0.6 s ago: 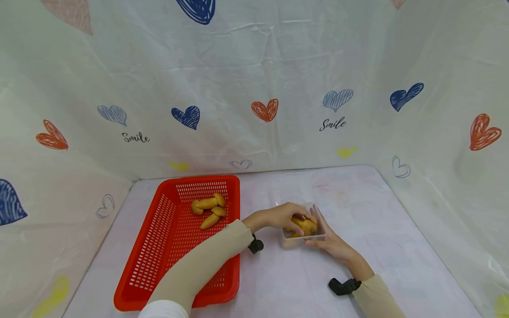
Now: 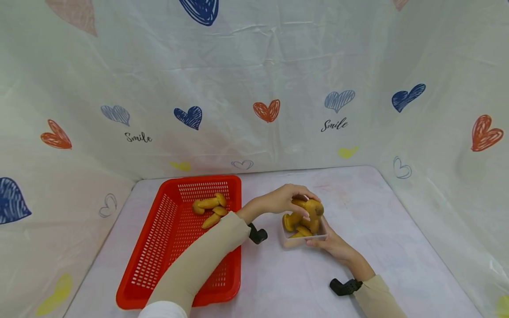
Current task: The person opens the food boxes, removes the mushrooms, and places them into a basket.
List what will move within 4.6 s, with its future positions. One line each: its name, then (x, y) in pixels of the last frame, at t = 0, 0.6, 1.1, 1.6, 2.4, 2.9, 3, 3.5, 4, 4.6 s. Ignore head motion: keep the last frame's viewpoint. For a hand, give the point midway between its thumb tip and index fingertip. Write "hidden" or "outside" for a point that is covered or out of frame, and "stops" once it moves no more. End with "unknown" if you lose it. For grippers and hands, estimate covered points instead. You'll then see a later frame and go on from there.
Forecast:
plump yellow mushroom with dark-spotted cap: (309, 208) (291, 194) (265, 193) (237, 198) (212, 225) (210, 239) (211, 241) (211, 236) stops
left hand: (313, 211) (294, 198) (269, 195) (241, 200) (213, 227) (213, 241) (213, 243) (213, 231) (236, 203) (286, 204)

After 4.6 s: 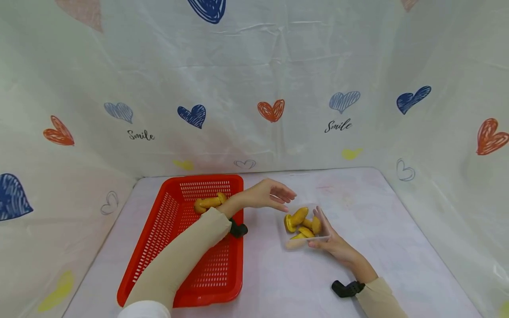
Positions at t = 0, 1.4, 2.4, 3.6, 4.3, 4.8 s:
yellow mushroom with slender stem: (313, 225) (315, 226) (315, 227) (312, 202) (263, 183) (229, 188)
left hand: (289, 205) (317, 226) (316, 231) (311, 205) (262, 184) (227, 189)

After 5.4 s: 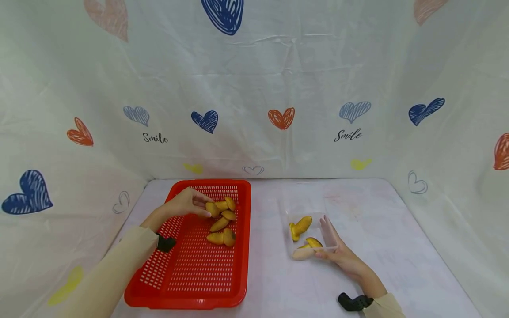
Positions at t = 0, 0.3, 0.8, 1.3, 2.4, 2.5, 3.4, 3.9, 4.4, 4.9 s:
yellow mushroom with slender stem: (210, 208) (206, 213) (201, 218) (203, 223) stops
left hand: (208, 210) (204, 215) (202, 217) (211, 204) (300, 205) (311, 212) (322, 228) (321, 237) (318, 245) (317, 244)

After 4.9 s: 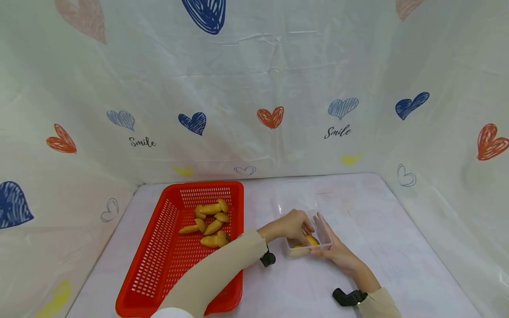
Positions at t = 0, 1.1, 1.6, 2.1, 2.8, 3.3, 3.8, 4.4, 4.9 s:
yellow mushroom with thick stem and wide cap: (305, 243) (308, 240) (310, 237) (311, 220) (249, 194) (211, 212) (206, 242) (207, 263) (203, 269)
left hand: (311, 242) (315, 244) (317, 240) (316, 219) (257, 191) (217, 208) (211, 239) (213, 263) (212, 259)

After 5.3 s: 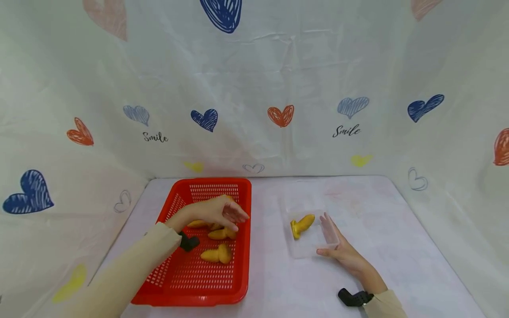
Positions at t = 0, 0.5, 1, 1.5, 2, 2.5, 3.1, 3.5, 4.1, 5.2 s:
yellow mushroom with flat cap and tapered stem: (302, 225) (302, 225) (302, 225) (302, 225) (305, 225) (311, 228) (312, 236) (311, 237) (313, 237) (295, 209)
left hand: (239, 226) (272, 206) (298, 208) (306, 221) (311, 225) (318, 231) (321, 240) (322, 239) (323, 234) (300, 204)

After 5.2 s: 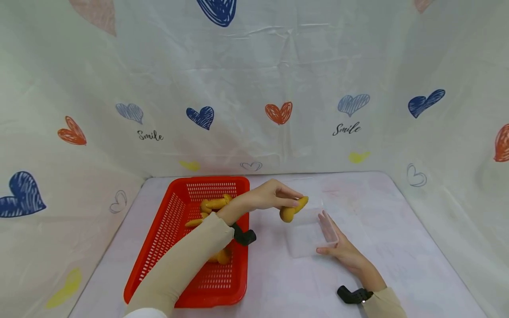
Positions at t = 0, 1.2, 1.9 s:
yellow mushroom with flat cap and tapered stem: (293, 208) (221, 241) hidden
left hand: (299, 203) (221, 238) unknown

